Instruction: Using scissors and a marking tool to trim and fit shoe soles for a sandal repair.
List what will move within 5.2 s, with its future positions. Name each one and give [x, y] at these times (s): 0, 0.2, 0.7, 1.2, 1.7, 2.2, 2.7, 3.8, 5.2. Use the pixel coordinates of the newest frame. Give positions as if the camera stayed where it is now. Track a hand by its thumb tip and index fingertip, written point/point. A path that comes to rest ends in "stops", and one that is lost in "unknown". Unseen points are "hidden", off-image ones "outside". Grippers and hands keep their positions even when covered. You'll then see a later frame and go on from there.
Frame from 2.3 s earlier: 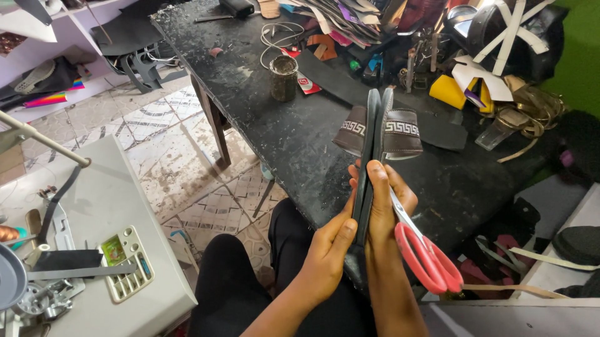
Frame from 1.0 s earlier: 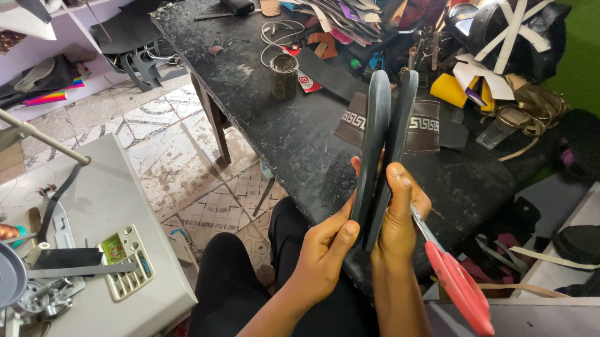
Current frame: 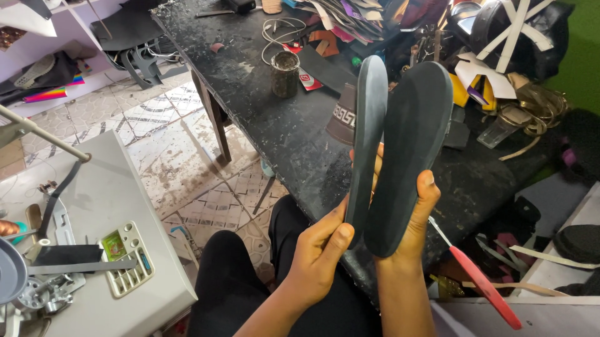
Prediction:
pair of brown slide sandals with patterned straps: [389, 153] [389, 152] [387, 152] [391, 153] [376, 157] [370, 160] [372, 158] [364, 163] [364, 156]
red-handled scissors: [459, 257] [462, 258] [451, 263] [440, 264] [431, 254] [424, 250] [421, 252] [423, 236] [428, 227]
left hand: [346, 225]/[359, 194] [342, 225]/[359, 196] [357, 234]/[361, 191] [377, 245]/[359, 195] [373, 244]/[354, 194] [369, 237]/[354, 193] [366, 241]/[354, 194] [346, 219]/[352, 197] [331, 212]/[350, 224]
right hand: [431, 174]/[378, 147] [432, 176]/[382, 150] [421, 181]/[376, 155] [405, 172]/[374, 150] [396, 170]/[365, 152] [384, 168]/[358, 159] [384, 169]/[357, 159] [377, 161]/[353, 164] [379, 157]/[350, 165]

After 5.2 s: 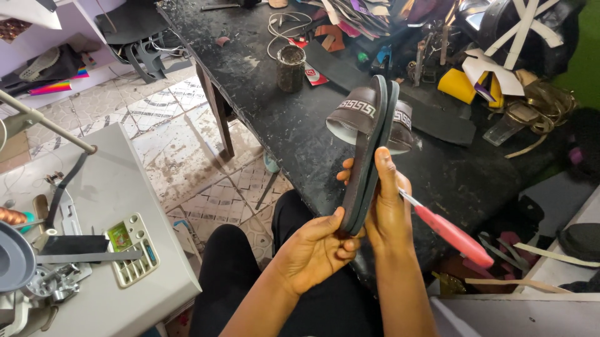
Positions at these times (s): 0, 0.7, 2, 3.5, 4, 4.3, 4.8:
pair of brown slide sandals with patterned straps: [371, 150] [365, 150] [361, 148] [331, 141] [326, 140] [311, 141] [277, 155]
red-handled scissors: [435, 223] [427, 228] [429, 261] [495, 292] [439, 305] [443, 306] [435, 304]
left hand: [337, 207]/[355, 219] [336, 209]/[352, 226] [331, 196]/[356, 211] [321, 200]/[341, 201] [323, 206]/[341, 195] [318, 215]/[338, 194] [319, 236]/[330, 208]
right hand: [386, 151]/[356, 159] [380, 152]/[351, 157] [371, 164]/[337, 171] [417, 227]/[419, 214] [369, 233]/[387, 248] [368, 245]/[388, 262] [377, 250]/[393, 276]

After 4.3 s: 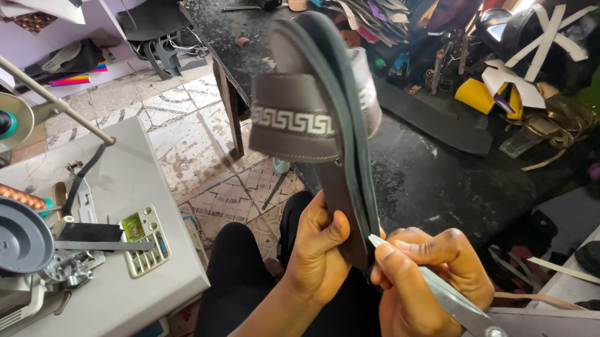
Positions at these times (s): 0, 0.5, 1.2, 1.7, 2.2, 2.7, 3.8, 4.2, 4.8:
pair of brown slide sandals with patterned straps: [336, 140] [302, 152] [302, 152] [307, 152] [305, 153] [304, 152] [301, 152] stops
red-handled scissors: [464, 311] [457, 307] [456, 307] [462, 309] [438, 311] [416, 314] [414, 311] [456, 310] [454, 310]
left hand: [340, 214]/[359, 195] [341, 234]/[352, 208] [344, 235]/[353, 209] [342, 233]/[349, 206] [340, 232]/[357, 212] [340, 233]/[358, 213] [345, 231]/[353, 212] [336, 234]/[349, 211] [333, 232]/[341, 208]
right hand: [388, 246]/[409, 264] [397, 251]/[414, 278] [394, 250]/[416, 279] [393, 252]/[410, 275] [393, 255]/[403, 277] [377, 253]/[396, 275] [370, 249]/[372, 272] [386, 249]/[408, 271] [375, 248]/[398, 275]

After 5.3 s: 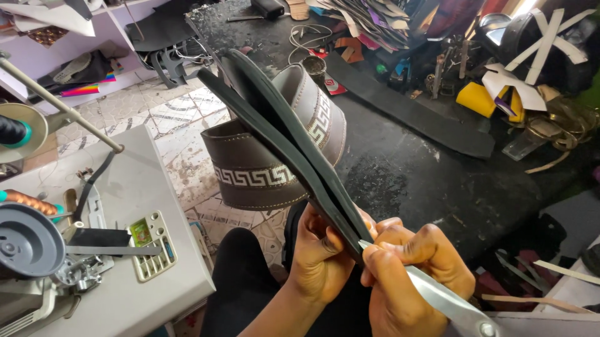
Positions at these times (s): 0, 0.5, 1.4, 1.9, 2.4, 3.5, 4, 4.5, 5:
pair of brown slide sandals with patterned straps: [295, 157] [299, 158] [324, 144] [335, 147] [359, 138] [370, 122] [381, 115] [388, 124] [381, 132]
red-handled scissors: [455, 307] [469, 305] [464, 287] [475, 279] [479, 193] [484, 201] [476, 208] [475, 227] [468, 238]
left hand: [333, 235]/[343, 212] [335, 234]/[348, 211] [324, 207]/[341, 196] [320, 196]/[340, 200] [333, 183]/[352, 191] [362, 212]/[368, 190] [353, 227]/[332, 206] [359, 228]/[347, 221] [365, 240]/[344, 235]
right hand: [382, 245]/[401, 271] [388, 257]/[418, 274] [440, 195]/[404, 190] [426, 166]/[388, 151] [356, 156]/[335, 153] [371, 126]/[349, 133] [378, 124]/[361, 130] [393, 127]/[367, 133] [392, 138]/[359, 143]

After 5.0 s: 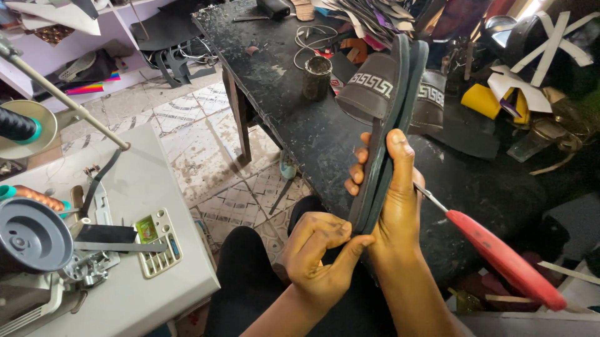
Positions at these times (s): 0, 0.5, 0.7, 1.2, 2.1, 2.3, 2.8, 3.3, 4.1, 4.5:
pair of brown slide sandals with patterned straps: [389, 129] [408, 132] [409, 133] [411, 136] [446, 170] [452, 183] [431, 202] [414, 213] [408, 210] [405, 209]
red-handled scissors: [476, 236] [486, 261] [486, 264] [490, 266] [495, 288] [482, 300] [540, 312] [503, 252] [473, 235] [472, 245]
left hand: [372, 237]/[351, 232] [376, 247]/[352, 242] [375, 252]/[351, 247] [378, 259]/[355, 254] [410, 230]/[392, 205] [412, 230]/[401, 205] [387, 239]/[384, 217] [373, 254]/[372, 228] [372, 251]/[370, 226] [372, 249]/[368, 225]
right hand: [400, 135]/[366, 140] [440, 147]/[377, 139] [440, 149]/[378, 141] [445, 152]/[381, 142] [463, 186]/[411, 166] [462, 199]/[418, 179] [484, 252]/[451, 258] [405, 220]/[406, 226] [382, 215]/[387, 230] [383, 213]/[387, 225]

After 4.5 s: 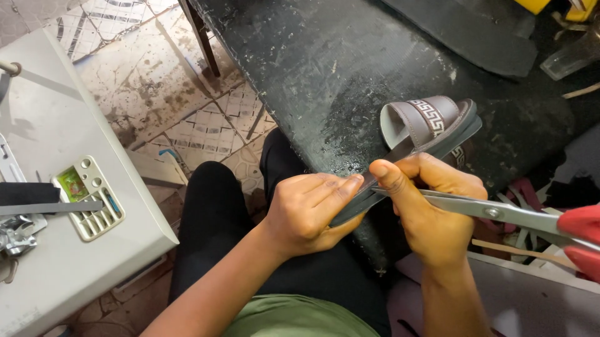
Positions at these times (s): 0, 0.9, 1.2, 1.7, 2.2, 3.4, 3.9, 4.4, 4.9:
red-handled scissors: [506, 214] [503, 208] [500, 226] [494, 237] [500, 231] [499, 225] [502, 229] [583, 236] [483, 143]
left hand: [361, 205]/[358, 178] [358, 206]/[353, 178] [358, 205]/[354, 176] [358, 206]/[354, 175] [357, 202]/[353, 174] [359, 201]/[357, 171] [358, 203]/[355, 174] [364, 206]/[364, 175] [377, 218]/[370, 187]
right hand: [380, 162]/[384, 177] [374, 163]/[381, 178] [374, 165]/[380, 175] [373, 164]/[379, 170] [379, 162]/[382, 174] [376, 156]/[383, 168] [372, 163]/[380, 174] [520, 168]/[488, 191] [437, 192]/[405, 186]

